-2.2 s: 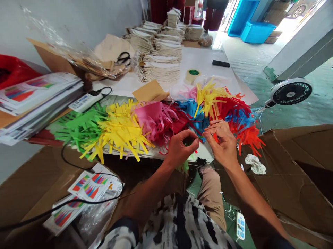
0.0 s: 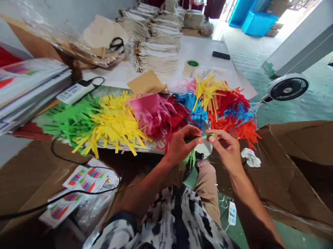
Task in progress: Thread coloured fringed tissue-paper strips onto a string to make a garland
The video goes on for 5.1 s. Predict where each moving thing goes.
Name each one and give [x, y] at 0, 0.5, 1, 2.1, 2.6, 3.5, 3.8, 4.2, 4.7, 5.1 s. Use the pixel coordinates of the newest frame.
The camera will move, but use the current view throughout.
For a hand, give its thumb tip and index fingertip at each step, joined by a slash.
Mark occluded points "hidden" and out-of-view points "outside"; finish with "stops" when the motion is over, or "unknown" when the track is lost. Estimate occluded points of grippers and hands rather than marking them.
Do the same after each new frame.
green fringed tissue tassel: [190, 156] [186, 156] [207, 70] [200, 85] stops
green fringed tissue sheet: hidden hidden hidden hidden [69, 120] [34, 49] [118, 97] [179, 152] [201, 177] [198, 184]
left hand: [205, 139]/[201, 135] [199, 140]/[198, 146] [84, 102]/[91, 104] [52, 103]/[55, 108] [55, 101]/[59, 106] [58, 124]/[71, 120] [26, 107]/[37, 99] [178, 149]/[176, 143] [207, 172]/[203, 168] [202, 167]/[200, 168]
right hand: [207, 138]/[206, 133] [199, 134]/[199, 140] [202, 86]/[205, 78] [163, 126]/[158, 121] [84, 111]/[75, 100] [37, 47]/[42, 36] [127, 99]/[134, 90] [194, 152]/[194, 154] [215, 174]/[219, 184] [213, 184]/[217, 189]

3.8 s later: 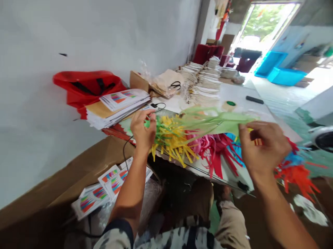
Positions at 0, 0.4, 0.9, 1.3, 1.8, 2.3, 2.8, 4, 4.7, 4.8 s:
green fringed tissue sheet: [216, 122] [254, 169] [276, 197] [272, 204] [271, 215] [252, 179] [251, 184] [251, 181] [244, 179] [243, 178]
left hand: [155, 118]/[159, 114] [254, 166]/[256, 161] [284, 194]/[282, 187] [274, 190]/[273, 190] [283, 203]/[267, 191] [242, 178]/[242, 157] [246, 191]/[251, 188] [246, 186]/[244, 188] [234, 173]/[230, 173] [234, 171]/[229, 173]
right hand: [227, 125]/[227, 120] [268, 173]/[267, 174] [290, 200]/[293, 212] [289, 209]/[293, 217] [288, 204]/[284, 212] [261, 174]/[261, 170] [261, 201]/[253, 185] [262, 196]/[255, 188] [255, 177]/[259, 189] [254, 177]/[259, 189]

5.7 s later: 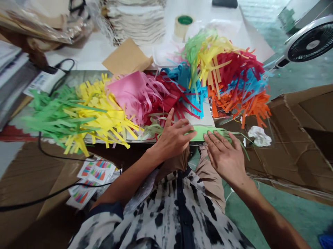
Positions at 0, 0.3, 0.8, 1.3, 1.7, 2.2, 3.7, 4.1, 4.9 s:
green fringed tissue sheet: [200, 133] [194, 134] [202, 134] [197, 134] [196, 133] [195, 133] [193, 133] [198, 133] [196, 132]
left hand: [190, 136]/[197, 135] [165, 127]/[172, 128] [198, 147]/[202, 138] [191, 140]/[191, 141] [188, 136]/[186, 138] [187, 132]/[183, 133] [175, 134]/[181, 135] [192, 133]/[191, 135] [186, 129]/[182, 130]
right hand: [208, 147]/[202, 135] [210, 147]/[206, 135] [209, 145]/[206, 139] [206, 142]/[204, 139] [207, 135]/[207, 134] [206, 128]/[210, 133] [205, 142]/[202, 135] [204, 138]/[201, 134] [207, 131]/[210, 133]

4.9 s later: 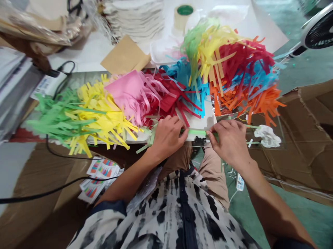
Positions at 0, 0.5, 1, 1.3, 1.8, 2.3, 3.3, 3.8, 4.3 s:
green fringed tissue sheet: [197, 133] [197, 133] [202, 135] [199, 134] [198, 134] [197, 133] [187, 175] [200, 182] [197, 180]
left hand: [186, 129]/[183, 130] [186, 133]/[191, 134] [195, 133]/[194, 134] [195, 132]/[193, 132] [191, 131]/[187, 130] [186, 128]/[191, 127] [221, 171]/[214, 164] [234, 175]/[216, 159] [231, 171]/[214, 157]
right hand: [208, 132]/[212, 134] [209, 140]/[201, 137] [212, 142]/[207, 137] [204, 135]/[203, 134] [208, 133]/[209, 134] [210, 133]/[210, 133] [228, 150]/[218, 155] [225, 145]/[225, 149] [225, 147]/[221, 153]

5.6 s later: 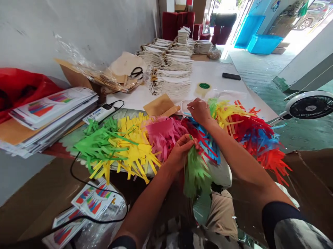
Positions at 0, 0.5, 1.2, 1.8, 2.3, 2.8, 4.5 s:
green fringed tissue sheet: [195, 169] [197, 191] [203, 223] [200, 225] [214, 195] [214, 209] hidden
left hand: [195, 142]/[191, 141] [221, 179]/[212, 175] [258, 228]/[246, 215] [259, 224]/[237, 203] [259, 221]/[239, 198] [253, 219]/[243, 224] outside
right hand: [189, 108]/[186, 108] [225, 172]/[220, 167] [252, 210]/[247, 201] [248, 211]/[243, 204] [247, 209]/[245, 204] [252, 204]/[251, 203] outside

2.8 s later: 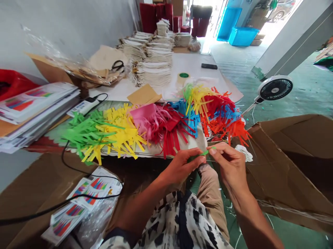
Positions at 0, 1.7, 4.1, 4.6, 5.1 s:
green fringed tissue sheet: [191, 169] hidden [188, 93] stops
white string: hidden outside [128, 238] outside [226, 201]
left hand: [207, 158]/[204, 166] outside [100, 212]/[84, 234] [71, 172]/[85, 190] [220, 192]/[206, 196]
right hand: [209, 151]/[208, 150] [121, 239]/[122, 235] unknown

